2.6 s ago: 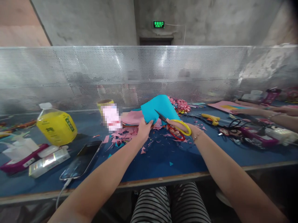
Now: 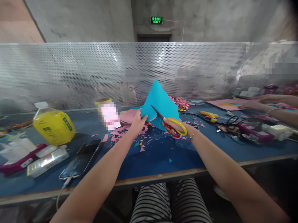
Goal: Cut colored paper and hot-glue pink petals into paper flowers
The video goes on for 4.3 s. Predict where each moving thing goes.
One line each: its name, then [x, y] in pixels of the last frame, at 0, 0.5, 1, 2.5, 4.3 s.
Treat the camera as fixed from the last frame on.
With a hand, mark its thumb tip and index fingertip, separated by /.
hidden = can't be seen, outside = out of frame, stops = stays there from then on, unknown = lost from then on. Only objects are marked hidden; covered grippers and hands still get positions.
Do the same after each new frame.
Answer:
turquoise paper sheet: [159, 105] [159, 107] [162, 106] [162, 116] hidden
left hand: [149, 115]/[148, 114] [145, 114]/[145, 113] [144, 111]/[143, 111] [143, 112]/[140, 110] unknown

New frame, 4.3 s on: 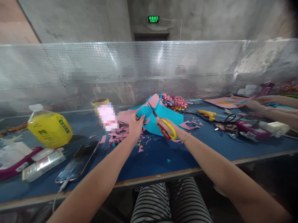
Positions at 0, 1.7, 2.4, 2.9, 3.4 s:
turquoise paper sheet: hidden [172, 118] [163, 124] [168, 122] [147, 106]
yellow and red scissors: [162, 125] [184, 109] [173, 118] [183, 115] [188, 114]
turquoise paper circle: hidden [147, 121] [155, 130] hidden hidden
right hand: [156, 117]/[157, 126] [176, 103]/[178, 107] [163, 118]/[166, 116] [173, 115]/[176, 112] [178, 111]/[182, 110]

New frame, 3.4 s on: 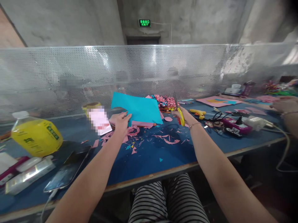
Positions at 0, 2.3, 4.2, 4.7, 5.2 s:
turquoise paper sheet: [137, 108] [131, 118] stops
yellow and red scissors: [179, 114] [180, 125] stops
yellow hot glue gun: [198, 113] [198, 113] hidden [199, 97] [182, 102]
pink paper petal ring: hidden [156, 126] [158, 129] [152, 124] [148, 123]
left hand: [132, 114]/[130, 117] [153, 131]/[153, 131] [156, 135]/[159, 133] [151, 128]/[152, 130] [144, 124]/[145, 127]
right hand: [170, 112]/[173, 111] [171, 169]/[159, 188] unknown

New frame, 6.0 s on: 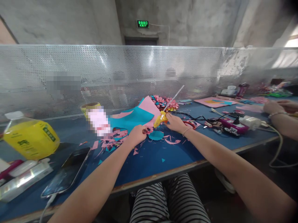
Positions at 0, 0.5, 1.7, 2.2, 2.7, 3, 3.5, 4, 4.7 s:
pink paper petal ring: [149, 129] [148, 129] [150, 127] [148, 125] [144, 124] [142, 124] stops
left hand: [144, 134]/[148, 133] [146, 133]/[148, 135] [149, 132]/[147, 138] [145, 129]/[144, 134] [143, 127]/[143, 131] [141, 125]/[143, 131] stops
right hand: [163, 123]/[165, 118] [164, 123]/[165, 118] [171, 121]/[169, 117] [167, 123]/[167, 119] [164, 122]/[165, 118] stops

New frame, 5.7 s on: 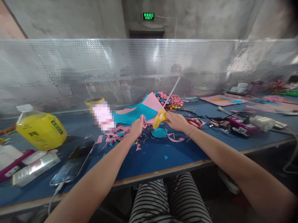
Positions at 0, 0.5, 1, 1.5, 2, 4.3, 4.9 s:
yellow hot glue gun: [160, 118] [160, 119] [162, 121] [165, 119] [165, 119] hidden [188, 116]
pink paper petal ring: [143, 119] [143, 119] [144, 120] [144, 119] [145, 120] [160, 127] [160, 128]
left hand: [143, 117]/[144, 126] [143, 117]/[144, 127] [144, 120]/[145, 128] [143, 119]/[146, 126] [143, 119]/[147, 124] [156, 129]/[157, 131] [155, 131]/[157, 133]
right hand: [165, 121]/[165, 116] [166, 121]/[166, 118] [167, 121]/[167, 118] [170, 121]/[170, 116] [170, 121]/[170, 117] [176, 114]/[178, 117] [161, 124]/[164, 126]

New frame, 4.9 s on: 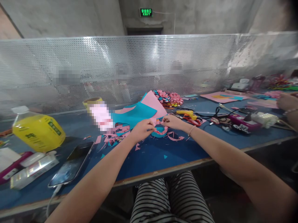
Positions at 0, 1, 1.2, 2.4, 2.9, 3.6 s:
left hand: [154, 130]/[156, 132] [150, 132]/[154, 135] [150, 132]/[155, 135] [147, 132]/[153, 134] stops
right hand: [161, 123]/[163, 125] [164, 125]/[163, 126] [164, 126]/[163, 127] [162, 127]/[162, 127] [162, 127]/[159, 127] [165, 129]/[154, 131]

